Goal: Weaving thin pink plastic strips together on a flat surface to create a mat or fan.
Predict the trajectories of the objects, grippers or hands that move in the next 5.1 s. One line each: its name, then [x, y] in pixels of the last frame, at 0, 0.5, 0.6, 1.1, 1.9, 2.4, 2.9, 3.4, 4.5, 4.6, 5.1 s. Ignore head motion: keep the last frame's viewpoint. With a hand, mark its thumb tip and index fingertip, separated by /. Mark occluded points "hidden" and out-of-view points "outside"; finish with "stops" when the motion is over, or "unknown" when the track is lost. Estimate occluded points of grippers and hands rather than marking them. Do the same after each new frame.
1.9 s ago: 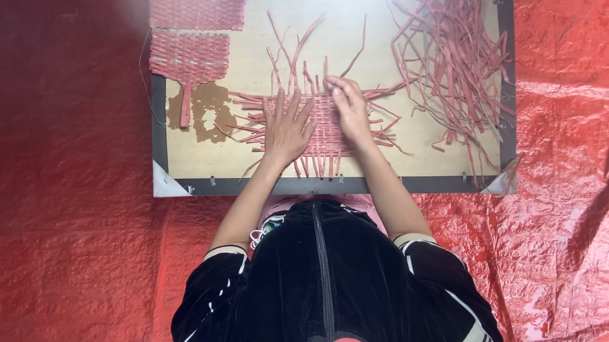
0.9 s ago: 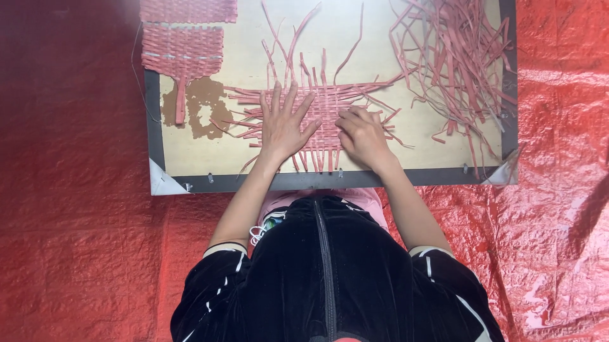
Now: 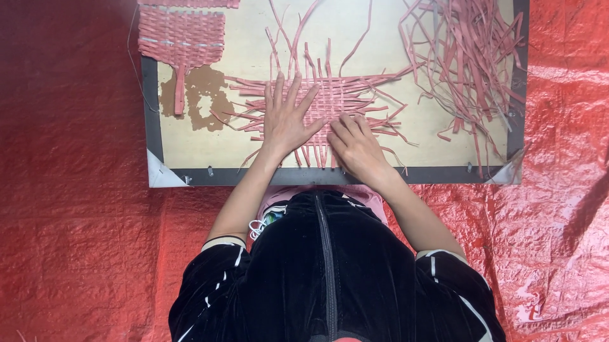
left hand: [325, 120]/[317, 87] [325, 120]/[316, 89] [325, 120]/[316, 89] [325, 121]/[316, 90] [280, 93]/[277, 66] [280, 94]/[280, 65] [279, 97]/[280, 66] stops
right hand: [334, 147]/[329, 133] [340, 158]/[334, 150] [339, 159]/[334, 150] [340, 109]/[343, 101] [303, 66]/[298, 44] [297, 104]/[288, 94] [296, 111]/[289, 105] [297, 109]/[289, 95] [297, 128]/[287, 106] [297, 126]/[286, 104] [294, 90]/[288, 86]

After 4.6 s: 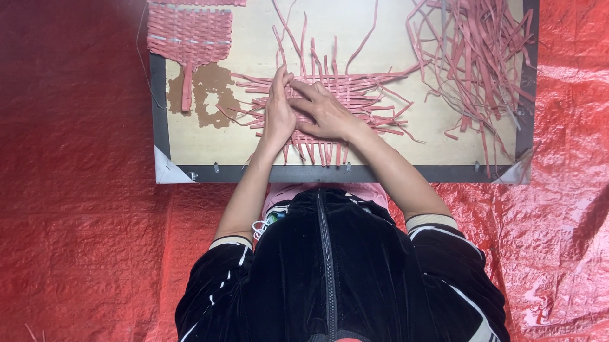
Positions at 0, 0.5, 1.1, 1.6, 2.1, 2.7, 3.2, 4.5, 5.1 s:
left hand: [282, 97]/[284, 67] [285, 97]/[281, 67] [294, 102]/[297, 81] [304, 97]/[298, 79] [303, 97]/[300, 80] stops
right hand: [300, 124]/[289, 103] [297, 88]/[291, 85] [298, 65]/[301, 59] [308, 110]/[306, 92] [306, 153]/[304, 134] [300, 154]/[299, 152] [305, 159]/[305, 164] [306, 170]/[308, 169] [340, 137]/[333, 133]

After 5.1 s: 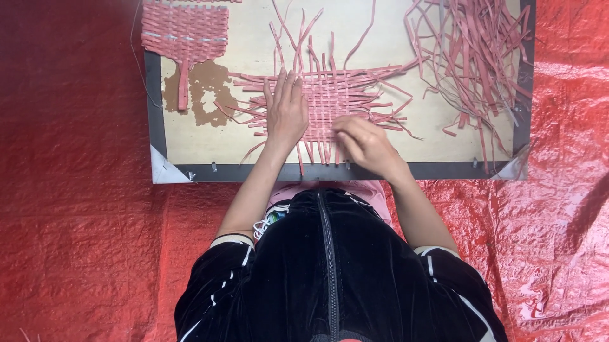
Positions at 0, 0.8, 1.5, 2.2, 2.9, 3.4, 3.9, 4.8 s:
left hand: [303, 93]/[300, 79] [327, 109]/[314, 83] [350, 129]/[339, 84] [348, 126]/[338, 82] [349, 127]/[338, 83] [348, 125]/[342, 84] stops
right hand: [340, 134]/[334, 131] [339, 156]/[339, 146] [343, 161]/[341, 158] [343, 180]/[347, 170] [347, 139]/[345, 84] [350, 171]/[338, 141] [343, 165]/[337, 154] [345, 165]/[342, 163]

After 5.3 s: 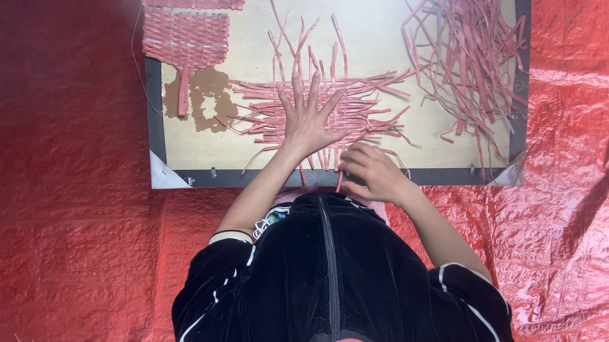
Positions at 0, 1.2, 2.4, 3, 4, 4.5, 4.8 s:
left hand: [348, 131]/[341, 91] [347, 131]/[336, 92] [349, 131]/[336, 91] [339, 120]/[334, 89] [297, 176]/[295, 156] [301, 167]/[300, 166] [301, 175]/[298, 173]
right hand: [343, 182]/[341, 167] [352, 150]/[349, 95] [346, 145]/[347, 95] [350, 144]/[344, 92] [291, 115]/[284, 87] stops

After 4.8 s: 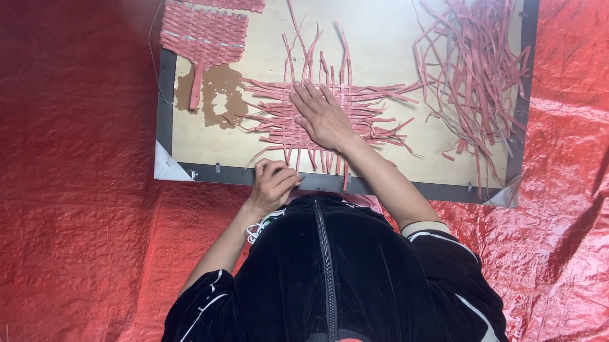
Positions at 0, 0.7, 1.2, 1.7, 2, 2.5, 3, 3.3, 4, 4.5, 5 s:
left hand: [303, 180]/[300, 179] [287, 156]/[283, 150] [291, 164]/[287, 171] [319, 161]/[315, 157] [316, 175]/[311, 159] [319, 165]/[314, 165] [327, 161]/[321, 161] [326, 166]/[322, 163] [329, 186]/[318, 190] [297, 167]/[299, 166] [281, 160]/[285, 155]
right hand: [296, 119]/[290, 94] [295, 118]/[289, 92] [295, 117]/[288, 92] [302, 112]/[292, 90] [300, 117]/[292, 96] [298, 118]/[291, 97] [297, 119]/[291, 96] [298, 118]/[290, 96] [297, 116]/[290, 94] [296, 116]/[288, 94] [288, 119]/[277, 96]

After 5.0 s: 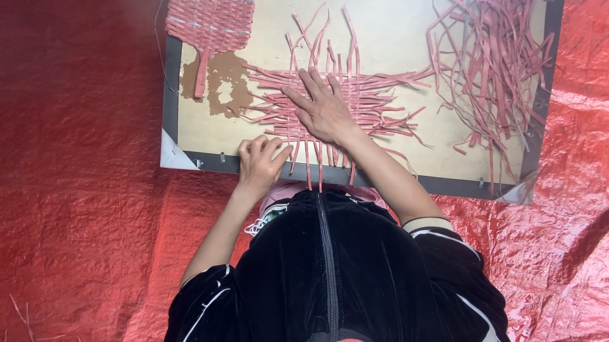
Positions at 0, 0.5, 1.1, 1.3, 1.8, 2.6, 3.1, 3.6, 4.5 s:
partly woven pink mat with loose strip ends: [326, 108] [326, 108] [326, 108] [326, 108] [326, 108] [326, 110] [326, 109] [332, 104] [327, 82]
left hand: [287, 153]/[291, 147] [297, 159]/[297, 158] [294, 173]/[294, 169] [293, 177]/[291, 171] [285, 107]/[286, 82] [292, 106]/[286, 84] [292, 110]/[286, 85] [301, 97]/[302, 73] [290, 58]/[280, 42]
right hand: [296, 110]/[285, 87] [295, 112]/[284, 92] [294, 113]/[286, 91] [294, 114]/[286, 92] [295, 109]/[290, 82] [309, 82]/[299, 71] [310, 82]/[301, 69] [345, 85]/[338, 80] [380, 116]/[384, 108]

